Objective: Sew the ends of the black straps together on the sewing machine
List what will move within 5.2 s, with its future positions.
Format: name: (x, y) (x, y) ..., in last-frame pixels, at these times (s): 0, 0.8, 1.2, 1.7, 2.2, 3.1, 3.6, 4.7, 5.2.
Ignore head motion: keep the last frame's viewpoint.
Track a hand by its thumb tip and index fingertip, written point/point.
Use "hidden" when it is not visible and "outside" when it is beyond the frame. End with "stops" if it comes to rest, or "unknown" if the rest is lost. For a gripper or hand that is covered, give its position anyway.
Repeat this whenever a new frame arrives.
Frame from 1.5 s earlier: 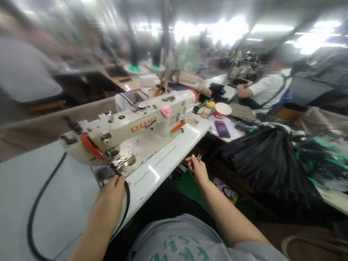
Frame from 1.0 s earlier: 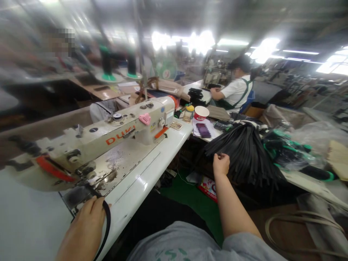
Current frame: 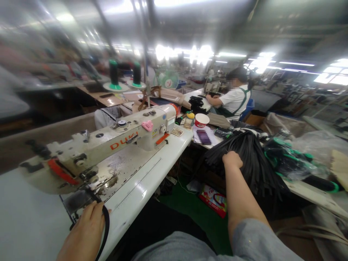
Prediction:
black strap: (98, 200) (98, 201) (101, 203) (101, 204) (102, 200) (80, 188) (74, 183) (68, 171) (67, 171)
black strap: hidden (207, 165) (207, 166) (207, 164) (195, 155) (146, 177) (136, 183) (118, 196) (95, 203)
small metal thread snips: hidden (203, 171) (211, 170) (203, 167) (189, 163) (158, 190) (151, 190) (136, 203) (117, 213)
left hand: (100, 214)/(102, 203) (101, 213)/(103, 203) (102, 215)/(102, 203) (104, 216)/(103, 202) (104, 215)/(105, 202) (104, 209)/(105, 199) (90, 215)/(101, 198) (75, 189)/(79, 180) unknown
right hand: (224, 154)/(228, 154) (194, 170)/(198, 172) (201, 165)/(202, 169) (197, 163)/(195, 168) (182, 161)/(181, 163) (148, 198)/(148, 191) (141, 198)/(143, 188) (126, 208)/(124, 199) (110, 217)/(102, 210)

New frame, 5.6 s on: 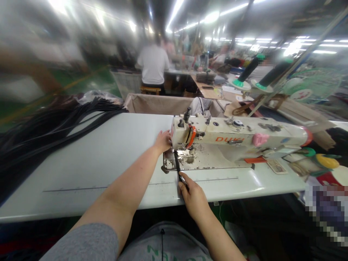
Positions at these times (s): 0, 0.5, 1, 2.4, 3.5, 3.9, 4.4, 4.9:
black strap: (171, 133) (171, 132) (167, 123) (122, 141) (80, 133) (43, 149) hidden hidden
black strap: (178, 166) (178, 165) (178, 166) (177, 166) (175, 158) (175, 157) (174, 157) (175, 160)
small metal thread snips: (185, 185) (185, 183) (188, 181) (148, 168) (180, 181) stops
right hand: (181, 182)/(179, 172) (181, 181)/(179, 171) (185, 181)/(183, 172) (148, 165)/(150, 173) (182, 179)/(180, 167) (180, 178)/(180, 167) (179, 177)/(180, 168) (181, 180)/(179, 168)

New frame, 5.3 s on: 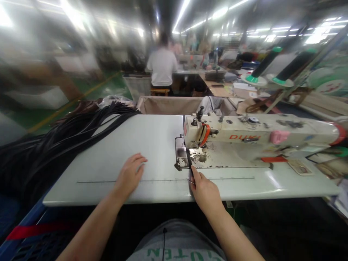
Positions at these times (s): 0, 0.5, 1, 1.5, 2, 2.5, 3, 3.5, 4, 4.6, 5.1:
black strap: (190, 161) (192, 169) (189, 155) (187, 146) (185, 142) (185, 138) (185, 136) (177, 126) (170, 130) (168, 138) (168, 152)
small metal thread snips: (192, 181) (202, 180) (203, 179) (205, 180) (204, 181) (204, 182) stops
left hand: (142, 163)/(146, 160) (189, 174)/(191, 165) (192, 177)/(190, 162) (191, 172)/(189, 160) (189, 164)/(189, 155) (185, 159)/(188, 154) (187, 145)/(191, 142) (184, 150)/(185, 150) (182, 152)/(184, 152) (188, 165)/(188, 161) (187, 173)/(189, 163)
right hand: (196, 181)/(193, 167) (197, 175)/(195, 168) (198, 176)/(195, 174) (199, 177)/(195, 175) (199, 177)/(196, 176) stops

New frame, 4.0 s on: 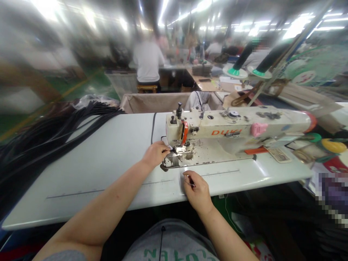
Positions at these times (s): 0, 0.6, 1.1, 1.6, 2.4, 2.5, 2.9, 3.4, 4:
black strap: (153, 129) (151, 137) (151, 152) (144, 158) (177, 163) stops
black strap: hidden hidden hidden hidden hidden hidden (340, 255) (310, 242) (318, 240)
small metal thread snips: (190, 181) (190, 180) (191, 182) (227, 192) outside outside outside (319, 257) (306, 241)
left hand: (168, 151)/(170, 151) (175, 164)/(175, 160) (174, 172)/(176, 162) (176, 173)/(178, 168) (180, 177)/(181, 168) (176, 178)/(181, 171) (174, 176)/(179, 170) (172, 179)/(178, 173) (172, 174)/(178, 170)
right hand: (188, 178)/(183, 176) (187, 178)/(183, 176) (188, 179)/(183, 177) (221, 184)/(210, 185) outside outside (315, 238)/(319, 244) (297, 227)/(291, 233) (305, 226)/(282, 222)

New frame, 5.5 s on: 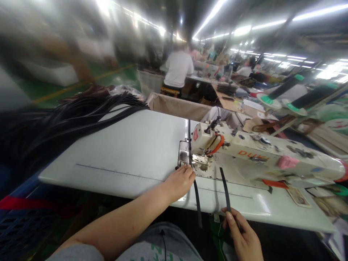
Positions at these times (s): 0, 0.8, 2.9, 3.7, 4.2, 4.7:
black strap: (191, 162) (191, 151) hidden (188, 137) (182, 128) (164, 136)
black strap: (226, 191) (220, 185) (194, 174) (194, 171) (197, 175) (196, 174)
small metal thread snips: (237, 223) (230, 212) (198, 197) (197, 191) (204, 192) (181, 179)
right hand: (226, 213)/(222, 211) (220, 204)/(219, 198) (195, 193)/(193, 181) (194, 189)/(192, 178) (201, 190)/(200, 182) (183, 177)/(177, 182)

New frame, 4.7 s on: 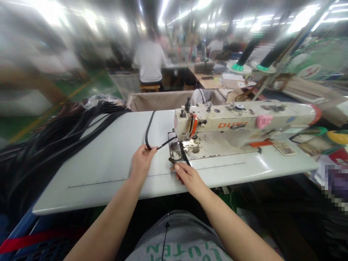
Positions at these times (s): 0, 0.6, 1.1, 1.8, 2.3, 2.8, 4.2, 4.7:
black strap: (147, 133) (134, 145) (132, 144) (85, 139) (53, 161) (57, 163) hidden hidden
black strap: (184, 156) (184, 156) (181, 151) (182, 152) (181, 149) (181, 151) (181, 153) (179, 145)
small metal thread snips: (174, 167) (157, 164) (177, 170) (189, 172) (188, 170) (188, 170) (197, 169) (198, 170)
left hand: (157, 147)/(153, 149) (146, 168)/(143, 167) (137, 169)/(137, 171) (36, 175)/(39, 171) outside outside (190, 173)/(184, 156) (189, 172)/(185, 155)
right hand: (174, 165)/(172, 171) (156, 158)/(157, 169) (175, 165)/(177, 163) (189, 169)/(186, 159) (186, 168)/(186, 158) (187, 168)/(186, 158) (190, 166)/(189, 164) (190, 166)/(190, 167)

